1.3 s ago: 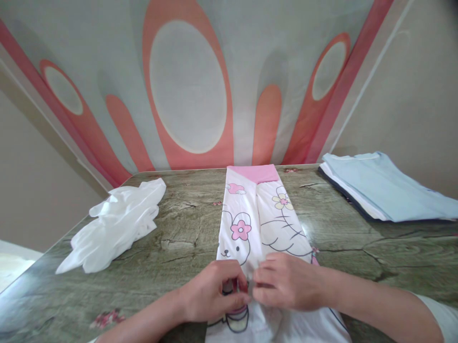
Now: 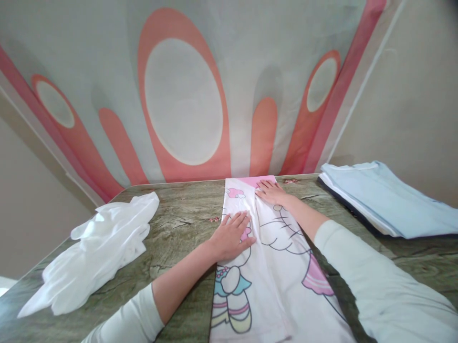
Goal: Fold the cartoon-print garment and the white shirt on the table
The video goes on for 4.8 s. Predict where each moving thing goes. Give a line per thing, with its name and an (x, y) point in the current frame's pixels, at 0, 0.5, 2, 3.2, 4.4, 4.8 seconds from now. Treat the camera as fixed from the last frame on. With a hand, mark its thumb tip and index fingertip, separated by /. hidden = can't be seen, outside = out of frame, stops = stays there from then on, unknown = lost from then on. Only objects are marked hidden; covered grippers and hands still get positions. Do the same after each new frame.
left hand: (255, 241)/(253, 219) (254, 250)/(260, 233) unknown
right hand: (257, 192)/(258, 183) (260, 192)/(257, 186) (262, 226)/(265, 228) (268, 240)/(268, 242) (277, 256)/(274, 258) (277, 254)/(275, 258)

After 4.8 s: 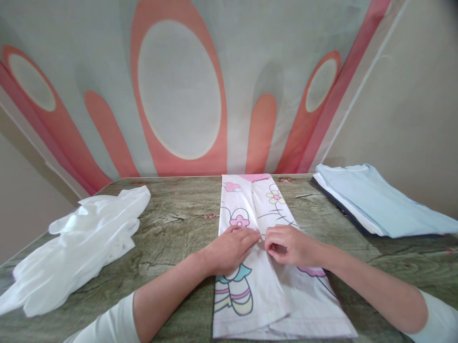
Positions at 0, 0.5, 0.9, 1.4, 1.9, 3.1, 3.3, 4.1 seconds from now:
pink and white cartoon-print garment: (259, 232) (257, 233) (256, 233) (256, 235) (259, 235) (262, 241) stops
left hand: (253, 250)/(263, 242) (257, 272)/(269, 252) (259, 285)/(269, 253) (260, 310)/(272, 275) (262, 319)/(276, 283) (227, 333)/(233, 335) (221, 338)/(230, 342) (238, 317)/(229, 301)
right hand: (272, 252)/(269, 256) (258, 225)/(248, 211) (253, 213)/(248, 199) (255, 200)/(255, 189) (269, 224)/(264, 209) (297, 307)/(288, 311) (296, 322)/(289, 327) (252, 237)/(243, 215)

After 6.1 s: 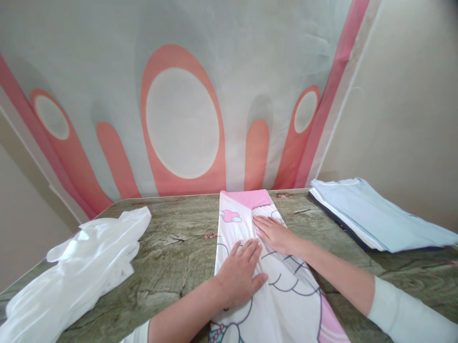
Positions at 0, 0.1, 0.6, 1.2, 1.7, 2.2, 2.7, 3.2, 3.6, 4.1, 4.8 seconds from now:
pink and white cartoon-print garment: (266, 284) (267, 285) (265, 279) (261, 280) (262, 280) (262, 279) (263, 279) (263, 280) (265, 285) (270, 295) (269, 292)
left hand: (268, 277)/(264, 250) (268, 277)/(264, 250) (259, 256)/(259, 245) (250, 228)/(248, 230) (249, 227)/(248, 231) (249, 226)/(248, 230) (249, 227)/(251, 228) (260, 247)/(259, 230) (265, 259)/(260, 235) (270, 276)/(265, 248) unknown
right hand: (259, 232)/(253, 221) (259, 231)/(253, 220) (260, 228)/(254, 226) (262, 230)/(254, 230) (263, 233)/(252, 230) (259, 233)/(251, 224) (261, 239)/(255, 228) (263, 252)/(255, 241) (265, 244)/(262, 225) (266, 253)/(266, 231) (258, 225)/(258, 211)

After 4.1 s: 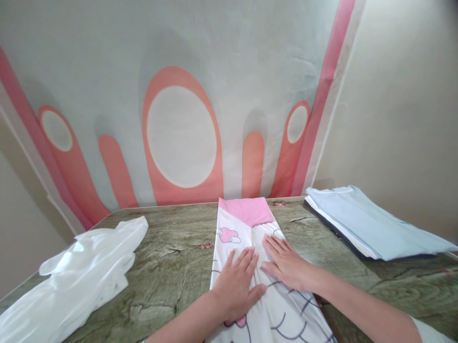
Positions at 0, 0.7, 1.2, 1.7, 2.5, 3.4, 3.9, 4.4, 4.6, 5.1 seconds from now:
pink and white cartoon-print garment: (266, 307) (266, 304) (267, 306) (260, 296) (256, 287) (262, 300) (262, 299) (259, 291) stops
right hand: (262, 262)/(262, 239) (254, 234)/(254, 219) (249, 225)/(255, 214) (235, 231)/(237, 218) unknown

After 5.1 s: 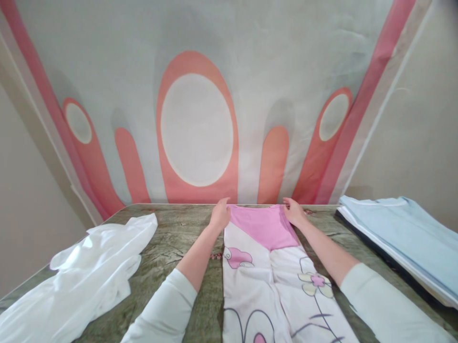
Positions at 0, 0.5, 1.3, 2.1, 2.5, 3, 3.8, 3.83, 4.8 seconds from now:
pink and white cartoon-print garment: (279, 314) (277, 333) (277, 330) outside outside outside (289, 330) (289, 326) (263, 259)
left hand: (229, 208)/(231, 200) (248, 223)/(245, 211) (261, 246)/(260, 230) (281, 280)/(278, 254) (273, 279)/(268, 254) outside outside/(252, 297) (253, 333)/(252, 294) (256, 250)/(256, 233)
right hand: (283, 205)/(282, 198) (273, 214)/(275, 206) (274, 226)/(273, 214) (307, 264)/(305, 240) (314, 309)/(304, 267) (312, 333)/(298, 283) (301, 319)/(288, 275) (301, 316)/(288, 273) (269, 255)/(267, 234)

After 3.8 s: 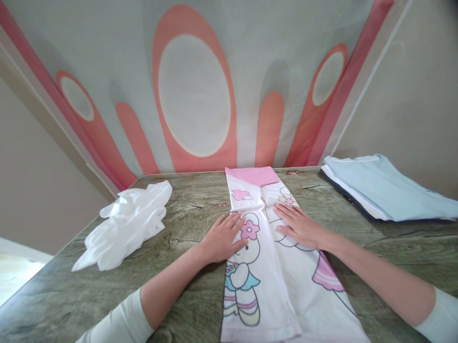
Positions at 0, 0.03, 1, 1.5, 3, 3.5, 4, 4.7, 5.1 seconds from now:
pink and white cartoon-print garment: (270, 234) (270, 233) (256, 204) (259, 208) (258, 208) (262, 219) (264, 220) (264, 228) (264, 229)
left hand: (247, 239)/(247, 220) (247, 235)/(247, 219) (250, 198)/(251, 188) (242, 230)/(246, 214) (219, 265)/(227, 265) (217, 300)/(230, 300) (261, 258)/(267, 243) (283, 289)/(278, 251) (260, 204)/(258, 206)
right hand: (279, 230)/(273, 209) (279, 228)/(273, 209) (260, 200)/(260, 189) (271, 217)/(265, 202) (300, 266)/(291, 268) (317, 300)/(304, 298) (269, 218)/(261, 208) (267, 227)/(261, 210) (268, 193)/(264, 194)

